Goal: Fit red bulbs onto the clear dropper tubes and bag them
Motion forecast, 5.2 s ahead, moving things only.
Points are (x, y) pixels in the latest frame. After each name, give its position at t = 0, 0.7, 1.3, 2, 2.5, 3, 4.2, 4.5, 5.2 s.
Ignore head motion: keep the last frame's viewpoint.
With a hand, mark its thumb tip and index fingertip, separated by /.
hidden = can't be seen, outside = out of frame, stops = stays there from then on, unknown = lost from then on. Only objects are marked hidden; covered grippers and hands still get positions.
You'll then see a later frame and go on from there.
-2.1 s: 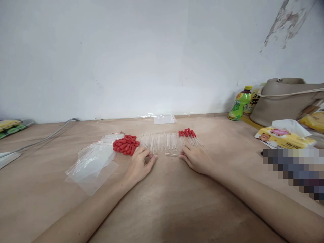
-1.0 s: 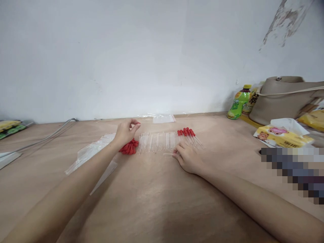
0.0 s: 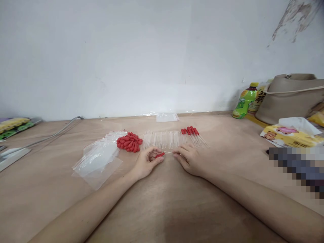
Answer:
clear dropper tube: (172, 153) (171, 159) (171, 158) (173, 159) (171, 157) (171, 160) (199, 135) hidden hidden
red rubber bulb: (160, 155) (161, 159) (159, 159) (162, 160) (162, 158) (163, 160) (194, 129) (191, 128) (190, 127)
left hand: (164, 159)/(162, 153) (165, 162)/(166, 163) (164, 161)/(165, 159) (166, 162)/(167, 160) (164, 161)/(167, 156) (166, 163)/(169, 161) (164, 160)/(167, 158) stops
right hand: (177, 155)/(173, 155) (176, 158)/(172, 160) (176, 158)/(175, 160) (176, 158)/(176, 162) (175, 161)/(174, 160) (175, 160)/(172, 161) (192, 131)/(196, 138) (190, 132)/(193, 137) (186, 136)/(187, 140)

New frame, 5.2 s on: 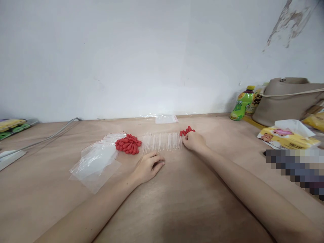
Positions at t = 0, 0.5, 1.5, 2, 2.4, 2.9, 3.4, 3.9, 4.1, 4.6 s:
clear dropper tube: hidden hidden (193, 132) (179, 145) (179, 148) (178, 149) (197, 130) (194, 134) (196, 129) (183, 136)
red rubber bulb: hidden hidden hidden hidden hidden (140, 150) (151, 163) (152, 167) (153, 167) (156, 161)
left hand: (163, 163)/(166, 162) (163, 163)/(166, 162) (163, 162)/(166, 163) (137, 137)/(138, 138) (133, 135)/(131, 136) (141, 149)/(139, 154) (155, 167)/(159, 161) (150, 171)/(159, 164) (152, 168)/(158, 166) (157, 162)/(160, 162)
right hand: (185, 137)/(186, 142) (183, 139)/(185, 141) (191, 133)/(194, 137) (184, 150)/(181, 148) (184, 151)/(180, 150) (184, 151)/(181, 152) (197, 132)/(197, 134) (194, 133)/(194, 134) (195, 131)/(196, 133) (186, 139)/(186, 140)

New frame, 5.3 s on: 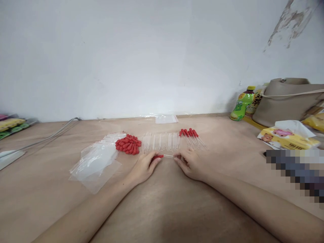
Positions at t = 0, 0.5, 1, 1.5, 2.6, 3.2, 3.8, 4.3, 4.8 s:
clear dropper tube: (171, 157) (171, 163) (170, 161) (170, 164) (169, 163) (169, 163) (168, 164) (197, 133) hidden
red rubber bulb: (158, 157) (161, 165) (159, 162) (160, 165) (158, 163) (157, 164) (156, 164) (189, 128) hidden
left hand: (161, 158)/(162, 158) (164, 164)/(166, 166) (163, 164)/(165, 163) (164, 167)/(165, 166) (164, 167)/(164, 163) (163, 167)/(165, 164) (164, 167)/(164, 165) (164, 168)/(165, 161) (165, 168)/(166, 163)
right hand: (177, 160)/(175, 160) (176, 163)/(174, 164) (176, 161)/(174, 162) (175, 163)/(176, 167) (173, 162)/(174, 166) (175, 162)/(177, 168) (172, 162)/(175, 170) (192, 134)/(198, 140) (185, 139)/(187, 143)

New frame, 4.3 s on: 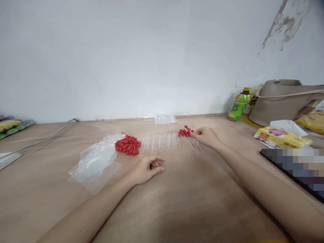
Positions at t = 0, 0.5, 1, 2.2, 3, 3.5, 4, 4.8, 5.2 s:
clear dropper tube: hidden hidden (181, 143) (173, 153) (171, 156) (172, 154) (170, 157) (169, 161) (169, 163)
red rubber bulb: hidden hidden hidden hidden (126, 137) (146, 145) (157, 157) (160, 162) (157, 164)
left hand: (164, 168)/(164, 161) (165, 168)/(165, 163) (164, 168)/(166, 163) (145, 148)/(145, 148) (129, 133)/(126, 135) (147, 145)/(146, 144) (159, 160)/(161, 157) (162, 164)/(165, 165) (163, 166)/(164, 165)
right hand: (191, 134)/(197, 140) (184, 139)/(186, 143) (184, 141)/(185, 142) (182, 155)/(175, 153) (180, 156)/(175, 157) (180, 156)/(176, 156) (178, 157)/(174, 157) (175, 161)/(172, 163) (175, 164)/(175, 167)

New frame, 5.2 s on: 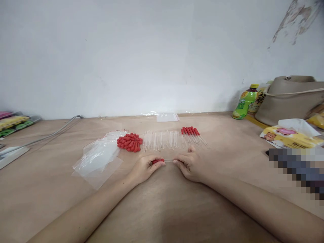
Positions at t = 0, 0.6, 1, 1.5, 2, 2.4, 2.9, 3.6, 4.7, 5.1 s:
clear dropper tube: (170, 161) (170, 160) (171, 159) (172, 162) (175, 157) (197, 132) hidden hidden hidden hidden
red rubber bulb: (158, 161) (159, 161) (160, 161) (161, 162) (165, 156) (191, 125) hidden hidden hidden hidden
left hand: (164, 163)/(165, 162) (164, 164)/(165, 160) (164, 163)/(166, 161) (165, 164)/(167, 164) (163, 163)/(164, 151) (164, 164)/(166, 158) (163, 163)/(166, 159) (163, 163)/(166, 162) stops
right hand: (176, 161)/(176, 165) (174, 162)/(173, 163) (177, 160)/(175, 163) (175, 161)/(179, 167) (180, 158)/(182, 160) (195, 132)/(199, 139) (188, 135)/(192, 141) (186, 138)/(188, 140) (193, 145)/(196, 146) (190, 146)/(193, 152)

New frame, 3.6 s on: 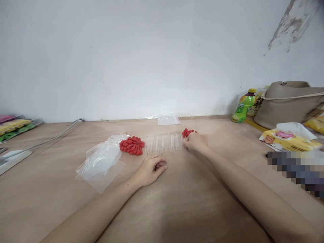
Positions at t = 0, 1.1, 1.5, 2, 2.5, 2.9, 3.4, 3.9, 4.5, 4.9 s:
clear dropper tube: hidden hidden hidden (182, 143) (174, 150) (174, 150) (175, 151) (171, 157) (171, 160) (171, 162)
red rubber bulb: hidden hidden hidden hidden hidden (127, 138) (160, 163) (158, 158) (160, 161) (162, 162)
left hand: (166, 166)/(168, 165) (166, 166)/(167, 166) (166, 167)/(168, 166) (160, 159)/(159, 161) (132, 137)/(132, 136) (133, 137)/(130, 136) (161, 163)/(162, 161) (162, 158)/(161, 159) (163, 162)/(164, 163) (165, 164)/(165, 166)
right hand: (187, 141)/(189, 143) (195, 148)/(198, 149) (192, 149)/(194, 155) (185, 147)/(185, 148) (179, 154)/(175, 152) (178, 154)/(175, 152) (180, 153)/(178, 154) (177, 159)/(176, 160) (175, 161)/(174, 163) (175, 161)/(174, 164)

